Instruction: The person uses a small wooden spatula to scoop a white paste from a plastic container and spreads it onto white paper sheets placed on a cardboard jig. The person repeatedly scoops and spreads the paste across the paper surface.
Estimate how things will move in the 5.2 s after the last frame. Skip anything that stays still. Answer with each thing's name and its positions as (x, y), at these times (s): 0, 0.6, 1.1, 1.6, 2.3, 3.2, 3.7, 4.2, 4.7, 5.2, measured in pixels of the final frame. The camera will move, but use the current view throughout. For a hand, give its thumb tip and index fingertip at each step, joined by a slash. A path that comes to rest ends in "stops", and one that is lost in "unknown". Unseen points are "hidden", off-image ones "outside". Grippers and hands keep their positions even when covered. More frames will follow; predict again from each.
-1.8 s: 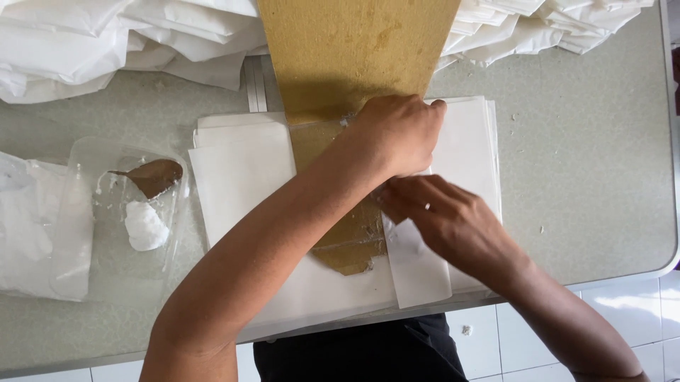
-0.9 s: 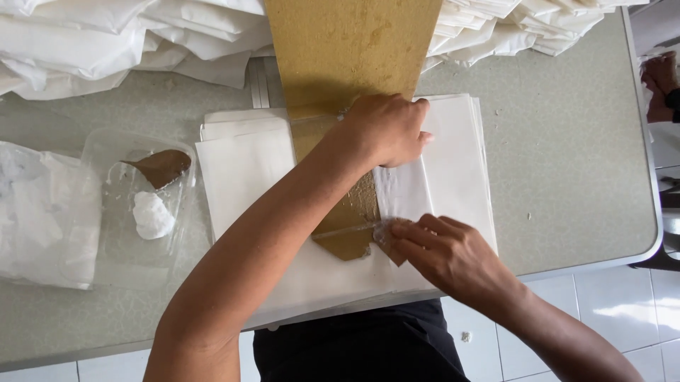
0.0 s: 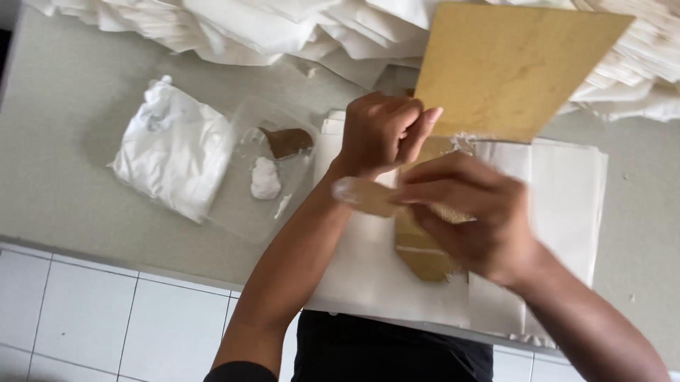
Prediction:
small brown wooden spatula: (369, 196) (253, 191) (412, 182) (500, 256) (492, 318) (443, 230) (252, 180) (317, 152) (508, 234) (493, 294)
left hand: (435, 104)/(408, 133) (404, 88)/(385, 113) (432, 108)/(404, 108) (437, 107)/(401, 112) (437, 107)/(404, 107) (436, 107)/(407, 112) (435, 108)/(412, 101) (408, 109)/(403, 107) (434, 105)/(407, 117) (436, 106)/(406, 112)
right hand: (406, 204)/(398, 195) (271, 184)/(271, 193) (410, 186)/(419, 176) (494, 253)/(493, 246) (488, 307)/(483, 318) (460, 231)/(444, 225) (291, 172)/(276, 186) (346, 155)/(342, 143) (502, 222)/(492, 222) (491, 296)/(481, 294)

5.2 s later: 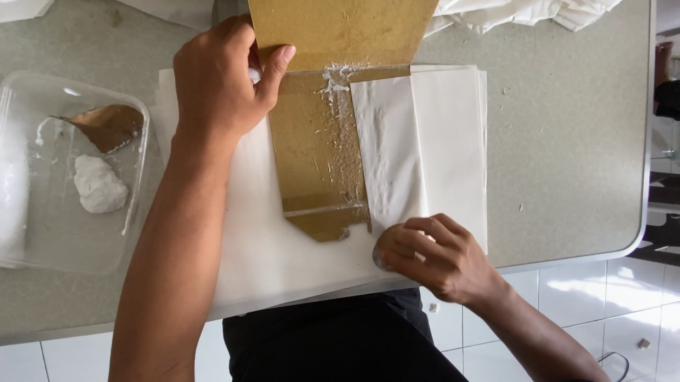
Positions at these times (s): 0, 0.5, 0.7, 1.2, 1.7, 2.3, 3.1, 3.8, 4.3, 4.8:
small brown wooden spatula: (392, 249) (394, 228) (383, 262) (373, 234) (370, 267) (373, 284) (307, 238) (94, 196) stops
white paper sheet with folded edge: (278, 221) (278, 221) (278, 221) (278, 221) (278, 221) (278, 221) (278, 221) (278, 221) (272, 203) (274, 201)
left hand: (288, 44)/(256, 58) (289, 43)/(254, 60) (289, 45)/(254, 60) (290, 45)/(254, 64) (290, 44)/(255, 59) (292, 45)/(258, 59) (283, 47)/(261, 59) (276, 47)/(248, 57) (291, 47)/(261, 42) (288, 48)/(258, 47)
right hand: (394, 249)/(383, 251) (417, 221)/(389, 219) (392, 259)/(379, 256) (393, 228)/(377, 224) (387, 249)/(372, 253) (388, 260)/(376, 265) (320, 229)/(311, 231) (113, 238)/(99, 232) (422, 61)/(427, 95) (399, 81)/(403, 72)

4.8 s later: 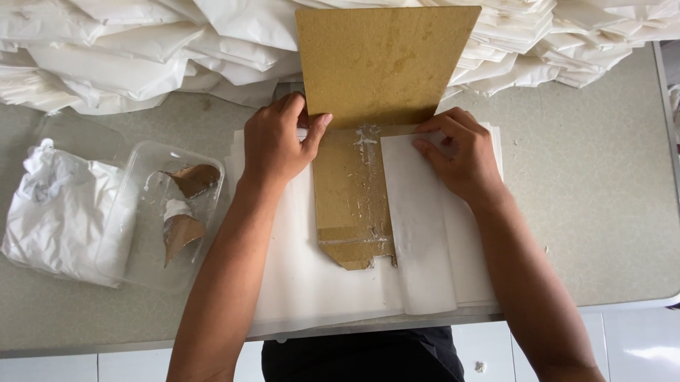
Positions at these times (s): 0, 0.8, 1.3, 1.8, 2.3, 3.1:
left hand: (328, 119)/(305, 119) (315, 144)/(292, 117) (323, 123)/(291, 86) (319, 159)/(286, 116) (318, 157)/(290, 124) (308, 163)/(289, 119)
right hand: (417, 138)/(421, 132) (416, 130)/(421, 129) (430, 125)/(437, 125) (422, 125)/(420, 109) (418, 131)/(420, 107) (426, 130)/(422, 112)

